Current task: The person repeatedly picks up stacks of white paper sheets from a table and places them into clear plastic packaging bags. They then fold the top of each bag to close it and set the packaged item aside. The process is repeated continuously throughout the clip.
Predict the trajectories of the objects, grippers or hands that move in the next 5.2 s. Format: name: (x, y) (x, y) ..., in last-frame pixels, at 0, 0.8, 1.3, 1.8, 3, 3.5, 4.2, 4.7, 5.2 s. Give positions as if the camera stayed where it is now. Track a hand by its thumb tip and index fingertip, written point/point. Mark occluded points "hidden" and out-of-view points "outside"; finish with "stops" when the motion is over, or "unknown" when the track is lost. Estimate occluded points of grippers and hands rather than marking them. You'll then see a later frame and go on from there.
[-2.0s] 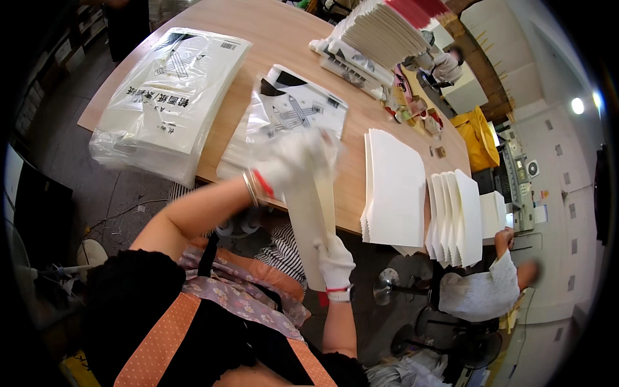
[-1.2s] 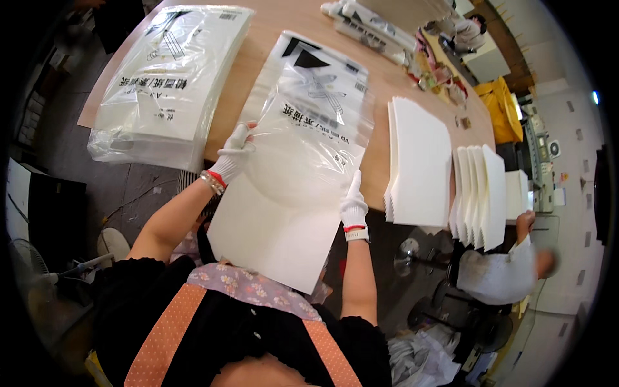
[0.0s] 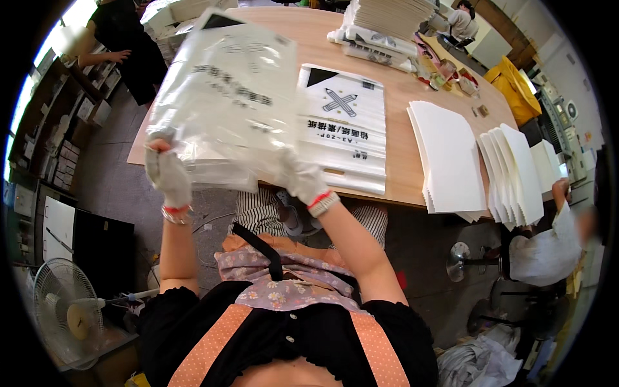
stack of white paper sheets: (237, 89) (213, 104) stops
clear printed plastic bag: (235, 95) (210, 111) stops
stack of white paper sheets: (449, 158) (449, 158) (449, 158) (449, 158) (402, 203) (432, 169) (337, 169) (328, 204) (339, 173)
clear printed plastic bag: (340, 128) (332, 128) (343, 129) (354, 122) (339, 124) (338, 124) (336, 126) (326, 214) (337, 180)
left hand: (159, 151)/(169, 151) (335, 174)/(330, 171) (321, 121)/(324, 122) (364, 104)/(364, 92) (369, 224)/(376, 205) (355, 108)/(354, 91) (306, 164)/(315, 154) (263, 266)/(271, 248) (284, 223)/(288, 223)
right hand: (277, 166)/(274, 158) (339, 221)/(334, 218) (351, 170)/(357, 166) (327, 160)/(339, 142) (418, 229)/(408, 218) (405, 224)/(410, 216) (386, 185)/(394, 167) (360, 285)/(371, 264) (389, 245)/(389, 236)

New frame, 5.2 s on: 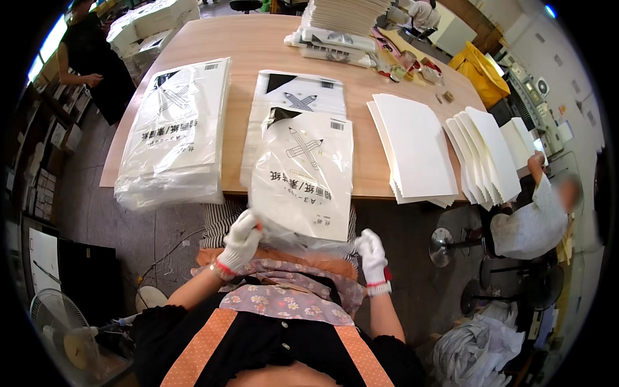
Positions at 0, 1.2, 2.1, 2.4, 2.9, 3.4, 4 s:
stack of white paper sheets: (304, 176) (177, 123) stops
clear printed plastic bag: (302, 184) (175, 131) stops
stack of white paper sheets: (416, 147) (416, 147) (416, 147) (416, 147) (422, 152) (387, 184) (386, 183)
clear printed plastic bag: (298, 99) (295, 133) (305, 128) (309, 129) (303, 133) stops
left hand: (253, 231)/(257, 230) (296, 183)/(295, 177) (311, 107)/(312, 100) (308, 117)/(310, 97) (326, 179)/(331, 171) (351, 200)/(355, 198) (318, 132)/(314, 105)
right hand: (362, 241)/(362, 233) (311, 225)/(307, 224) (304, 146)/(309, 135) (312, 185)/(312, 176) (407, 185)/(419, 173) (376, 225)/(376, 216) (370, 216)/(378, 205)

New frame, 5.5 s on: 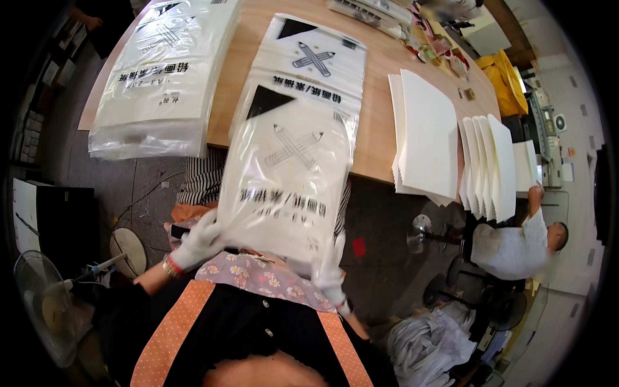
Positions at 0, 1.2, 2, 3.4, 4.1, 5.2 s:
stack of white paper sheets: (286, 184) (301, 148) (190, 42) (169, 59) stops
clear printed plastic bag: (287, 184) (296, 160) (185, 54) (165, 68) stops
stack of white paper sheets: (428, 134) (428, 134) (428, 134) (428, 134) (428, 134) (381, 168)
clear printed plastic bag: (309, 70) (309, 70) (309, 70) (312, 76) (301, 97) (301, 97)
left hand: (226, 228)/(227, 220) (249, 118)/(255, 126) (103, 121)/(108, 104) (301, 57)/(304, 61) (295, 89)/(299, 62) (337, 217)/(353, 191)
right hand: (323, 247)/(336, 226) (341, 212)/(336, 206) (251, 121)/(243, 113) (336, 136)/(345, 131) (374, 178)/(391, 165) (360, 198)/(366, 185)

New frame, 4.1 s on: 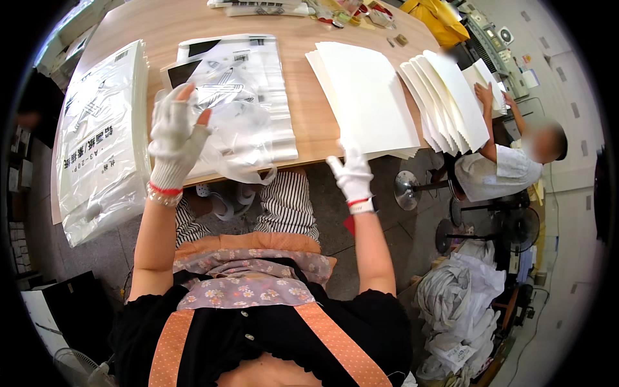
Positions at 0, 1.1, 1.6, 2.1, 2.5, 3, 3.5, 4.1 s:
stack of white paper sheets: (368, 97) (327, 149) (287, 163) (247, 148) (243, 187) (248, 155) (217, 137) (98, 124)
clear printed plastic bag: (227, 111) (227, 111) (219, 107) (233, 95) (240, 142) (249, 165) (219, 147) (96, 136)
left hand: (202, 113)/(193, 88) (291, 216)/(296, 186) (254, 101)/(261, 92) (226, 154)/(235, 139) (186, 206)/(185, 195) (190, 247)/(192, 242) (156, 232)/(164, 239) (56, 209)/(56, 204)
right hand: (325, 161)/(337, 142) (314, 188)/(318, 172) (317, 203)/(318, 187) (296, 130)/(308, 111) (294, 187)/(309, 158) (306, 233)/(308, 213) (263, 194)/(258, 185) (160, 156)/(171, 145)

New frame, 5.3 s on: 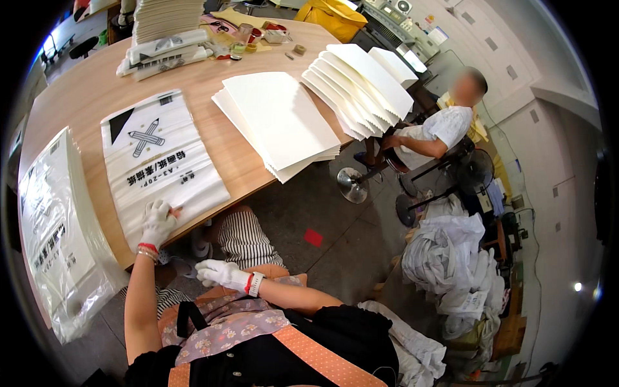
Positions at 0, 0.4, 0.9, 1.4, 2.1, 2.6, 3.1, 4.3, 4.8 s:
stack of white paper sheets: (280, 118) (280, 118) (280, 118) (280, 118) (270, 149) (244, 186) (292, 159) (193, 240) (182, 194)
clear printed plastic bag: (160, 172) (158, 163) (161, 156) (157, 164) (157, 164) (157, 164) (166, 167) (183, 213) (190, 205)
left hand: (173, 213)/(170, 214) (165, 203)/(161, 208) (138, 150)/(140, 145) (143, 176)/(131, 149) (245, 185)/(251, 188) (253, 261)/(239, 234) (177, 141)/(187, 130) (169, 294)/(166, 290) (169, 294)/(166, 292)
right hand: (201, 271)/(197, 267) (180, 220)/(175, 220) (166, 187)/(167, 172) (234, 190)/(236, 176) (258, 197)/(259, 194) (243, 223)/(240, 214) (293, 244)/(296, 233) (258, 259)/(257, 232) (277, 242)/(273, 225)

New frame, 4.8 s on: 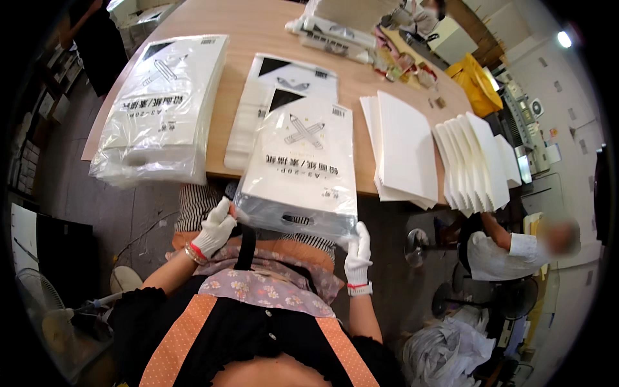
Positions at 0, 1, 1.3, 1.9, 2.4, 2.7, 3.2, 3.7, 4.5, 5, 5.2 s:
stack of white paper sheets: (302, 153) (169, 134) (169, 134) (169, 134) (169, 134) (169, 134) (169, 134) (169, 134) (159, 95) (171, 89) (171, 89)
clear printed plastic bag: (300, 166) (166, 144) (166, 144) (166, 144) (166, 144) (166, 144) (166, 144) (166, 144) (157, 103) (167, 96) (167, 96)
left hand: (231, 217)/(231, 214) (133, 190)/(133, 174) (229, 275)/(234, 268) (191, 317)/(193, 309) (195, 298)/(190, 293) (209, 224)/(209, 218) (286, 160)/(284, 158) (180, 101)/(175, 79) (119, 123)/(108, 123) (272, 185)/(272, 177) (284, 164)/(281, 161)
right hand: (349, 242)/(355, 227) (224, 158)/(222, 157) (317, 214)/(315, 210) (318, 246)/(315, 239) (299, 238)/(297, 231) (308, 218)/(306, 211) (311, 213)/(309, 208) (247, 119)/(248, 118) (177, 130)/(197, 105) (267, 236)/(266, 230) (286, 226)/(285, 220)

